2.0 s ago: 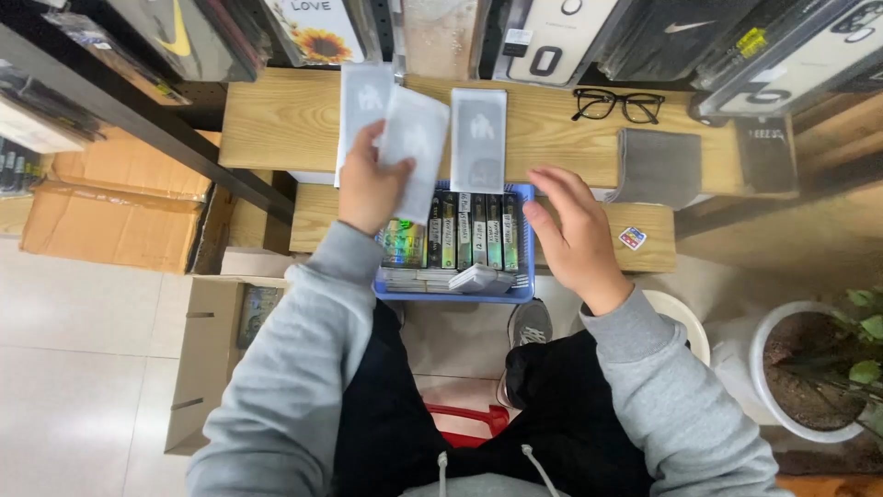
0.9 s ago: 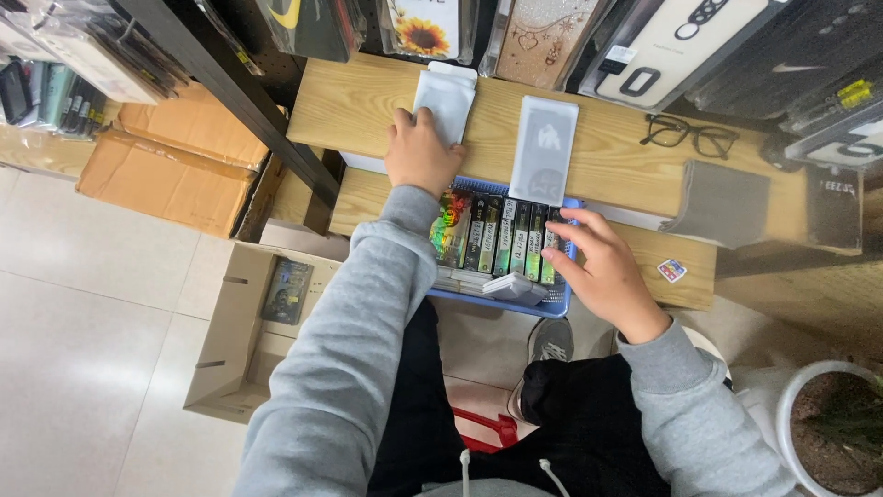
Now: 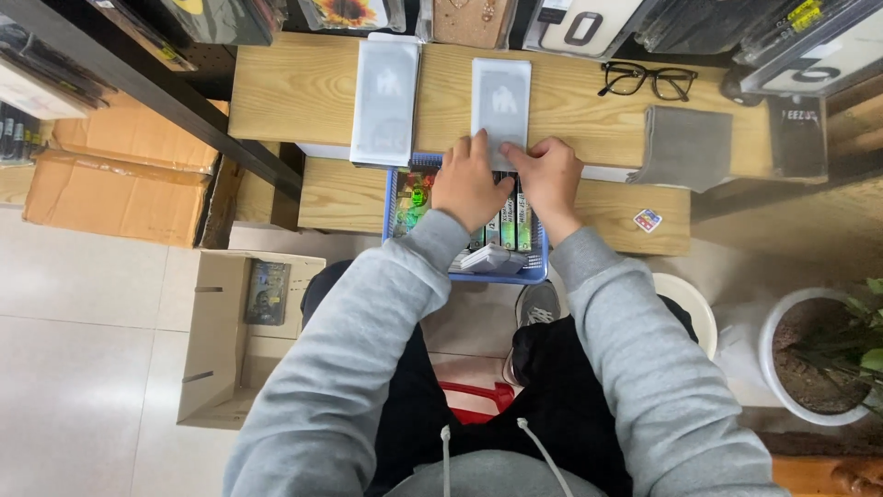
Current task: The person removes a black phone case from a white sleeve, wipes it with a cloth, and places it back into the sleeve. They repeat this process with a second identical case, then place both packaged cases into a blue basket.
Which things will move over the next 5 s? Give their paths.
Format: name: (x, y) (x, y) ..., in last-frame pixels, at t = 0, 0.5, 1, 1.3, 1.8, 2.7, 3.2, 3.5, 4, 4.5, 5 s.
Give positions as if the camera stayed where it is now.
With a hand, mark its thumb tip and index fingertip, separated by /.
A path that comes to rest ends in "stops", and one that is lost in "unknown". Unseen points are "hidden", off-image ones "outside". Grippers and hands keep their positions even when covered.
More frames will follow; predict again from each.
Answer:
white translucent sleeve: (501, 113) (520, 127) (497, 191) (502, 203) (516, 194) (566, 269) (577, 296) (563, 309) (527, 284) (498, 239) (495, 242)
black screen protector with gorilla print: hidden hidden hidden hidden (507, 174) (576, 236) (598, 221) (651, 177) (530, 277) (499, 247) (498, 250)
left hand: (511, 184)/(483, 134) (497, 171)/(464, 133) (461, 153)/(541, 160) (454, 179)/(543, 192) (483, 200)/(536, 225) (536, 298)/(591, 289) (542, 320)/(611, 301) (529, 333)/(603, 336) (496, 236)/(578, 278) (458, 201)/(543, 225) (459, 204)/(532, 222)
right hand: (506, 147)/(528, 155) (530, 155)/(530, 164) (505, 243)/(495, 252) (480, 259)/(491, 283) (506, 256)/(503, 255) (659, 197)/(568, 160) (685, 168)/(594, 146) (749, 130)/(679, 106) (592, 195)/(543, 196) (548, 199)/(591, 230) (540, 252)/(535, 165)

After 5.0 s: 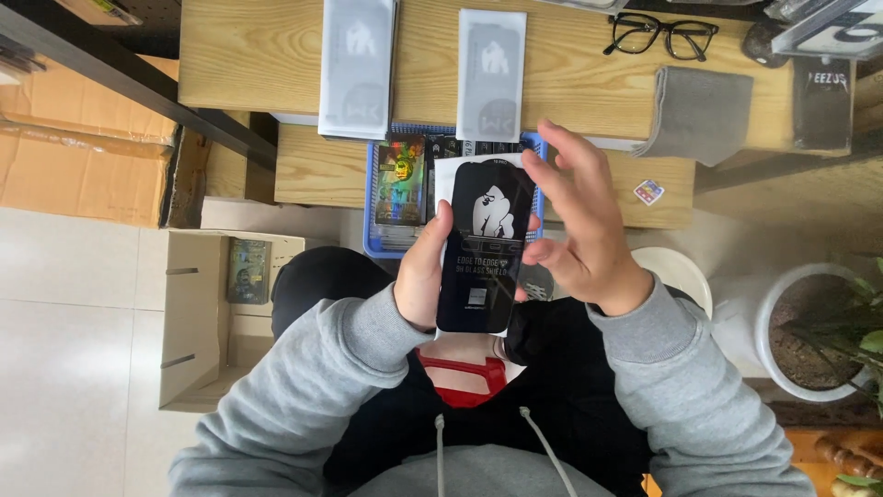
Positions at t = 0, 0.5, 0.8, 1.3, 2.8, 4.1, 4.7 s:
white translucent sleeve: (477, 248) (466, 238) (446, 224) (466, 239) (478, 259) (459, 236) (476, 252)
black screen protector with gorilla print: (484, 247) (470, 239) (450, 229) (470, 245) (486, 266) (465, 234) (496, 269)
left hand: (438, 194)/(524, 214) (427, 189)/(488, 170) (397, 177)/(484, 181) (424, 190)/(496, 174) (448, 208)/(503, 203) (413, 187)/(485, 180) (480, 234)/(515, 199)
right hand: (532, 256)/(528, 150) (489, 309)/(451, 227) (466, 378)/(417, 307) (486, 342)/(435, 274) (508, 303)/(458, 230) (468, 360)/(413, 295) (520, 276)/(483, 193)

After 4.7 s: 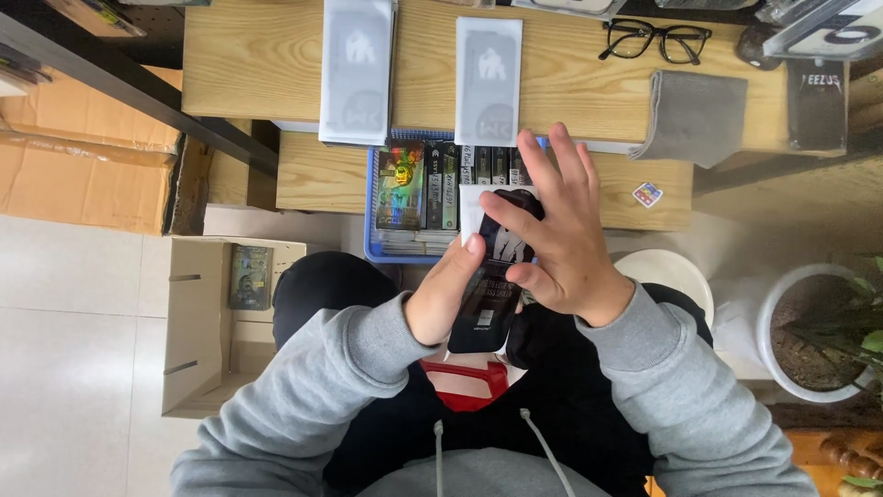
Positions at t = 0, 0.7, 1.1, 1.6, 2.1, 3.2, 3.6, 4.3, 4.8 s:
white translucent sleeve: (475, 255) (478, 251) (481, 246) (420, 200) (398, 192) (486, 197) (455, 202) (447, 206) (457, 211)
black screen protector with gorilla print: (495, 272) (487, 251) (481, 249) (422, 199) (405, 186) (506, 184) (465, 193) (456, 199) (476, 204)
left hand: (478, 237)/(512, 203) (461, 221)/(511, 211) (454, 198)/(502, 198) (371, 162)/(461, 158) (348, 157)/(440, 135) (451, 126)/(541, 147) (412, 145)/(508, 159) (403, 155)/(494, 165) (452, 168)/(485, 162)
right hand: (518, 278)/(481, 197) (528, 242)/(523, 145) (541, 273)/(523, 151) (508, 332)/(461, 228) (503, 348)/(463, 263) (561, 334)/(537, 273) (553, 342)/(522, 277) (540, 338)/(513, 270) (519, 362)/(492, 299)

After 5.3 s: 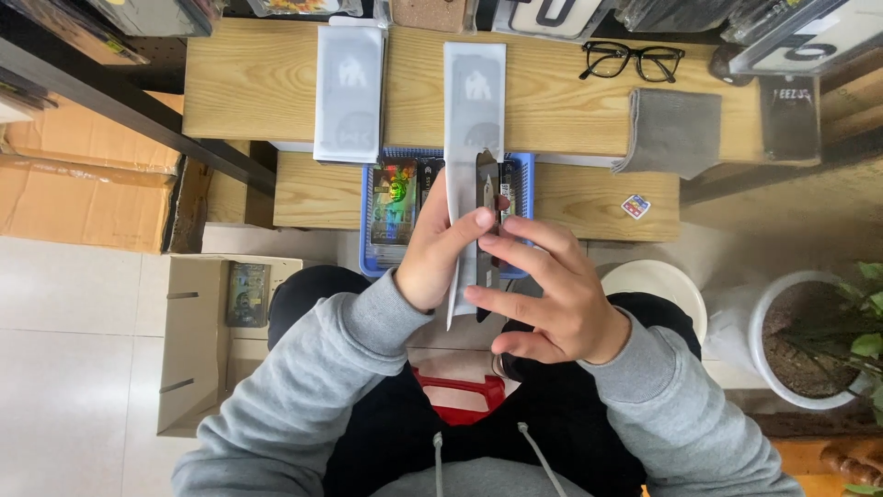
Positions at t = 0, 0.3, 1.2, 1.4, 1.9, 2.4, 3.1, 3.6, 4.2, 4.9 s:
white translucent sleeve: (464, 235) (480, 224) (508, 235) (513, 235) (476, 218) (473, 212) (472, 215) (472, 212) (472, 212) (449, 203)
black screen protector with gorilla print: (487, 232) (501, 241) (523, 248) (529, 248) (559, 242) (570, 247) (572, 252) (569, 251) (560, 250) (512, 258)
left hand: (487, 207)/(484, 179) (499, 227)/(503, 171) (545, 286)/(522, 176) (545, 289)/(520, 178) (523, 246)/(491, 155) (511, 228)/(482, 152) (515, 231)/(483, 154) (515, 228)/(482, 153) (511, 222)/(478, 151) (493, 199)/(451, 141)
right hand: (496, 358)/(466, 296) (507, 313)/(482, 258) (532, 235)/(540, 167) (534, 235)/(532, 164) (620, 195)/(539, 166) (645, 196)/(556, 165) (649, 229)/(560, 173) (630, 248)/(561, 174) (606, 259)/(559, 175) (484, 303)/(518, 215)

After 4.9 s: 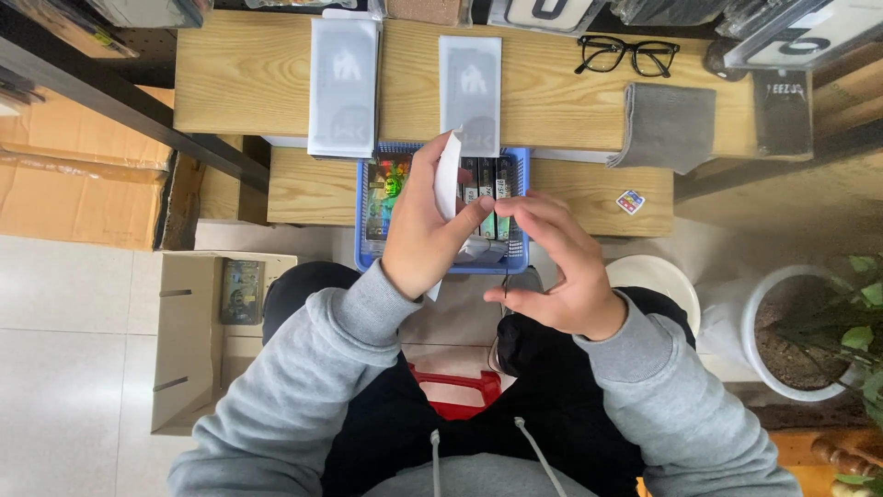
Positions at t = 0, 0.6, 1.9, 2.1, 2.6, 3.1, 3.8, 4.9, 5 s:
white translucent sleeve: (446, 197) (438, 194) (438, 204) (444, 206) (485, 203) (487, 211) (485, 209) (484, 217) (481, 218)
black screen protector with gorilla print: (509, 253) (521, 208) (556, 247) (566, 244) (576, 241) (546, 245) (539, 240) (527, 241) (529, 241)
left hand: (490, 194)/(447, 135) (478, 186)/(435, 127) (459, 173)/(443, 135) (462, 172)/(460, 142) (483, 198)/(469, 222) (484, 211)/(485, 215) (482, 213)/(484, 216) (478, 221)/(485, 218) (477, 222)/(484, 218)
right hand: (481, 298)/(515, 209) (493, 261)/(532, 241) (626, 196)/(558, 157) (607, 175)/(540, 160) (615, 211)/(571, 157) (549, 263)/(561, 175) (533, 251)/(547, 175) (514, 260)/(549, 161) (512, 261)/(551, 160)

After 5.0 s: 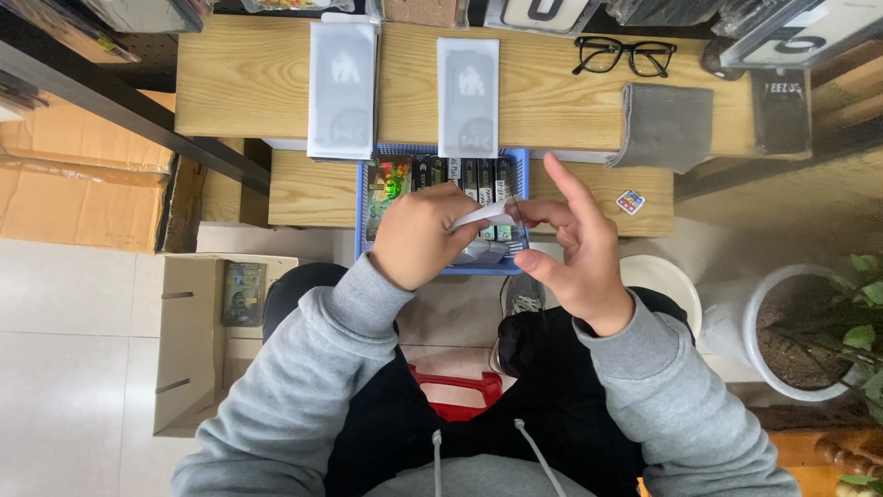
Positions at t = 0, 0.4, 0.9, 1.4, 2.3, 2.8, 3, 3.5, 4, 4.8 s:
white translucent sleeve: (480, 218) (483, 216) (480, 216) (485, 217) (487, 234) (482, 243) (482, 246) (479, 235) (481, 227) (473, 230)
black screen protector with gorilla print: (527, 240) (537, 239) (524, 244) (533, 237) (531, 232) (588, 193) (582, 189) (563, 196) (561, 192) (555, 196)
left hand: (476, 222)/(483, 218) (471, 222)/(475, 221) (475, 219)/(476, 216) (470, 225)/(471, 220) (485, 214)/(489, 215) (486, 229)/(493, 224) (494, 226)/(498, 224) (487, 218)/(490, 215) (484, 217)/(496, 216) (490, 214)/(494, 209)
right hand: (511, 260)/(549, 160) (522, 255)/(575, 150) (510, 269)/(545, 161) (517, 256)/(565, 154) (515, 246)/(528, 171) (667, 162)/(641, 142) (671, 158)/(642, 148) (650, 161)/(625, 161) (648, 159)/(626, 166) (614, 160)/(621, 171)

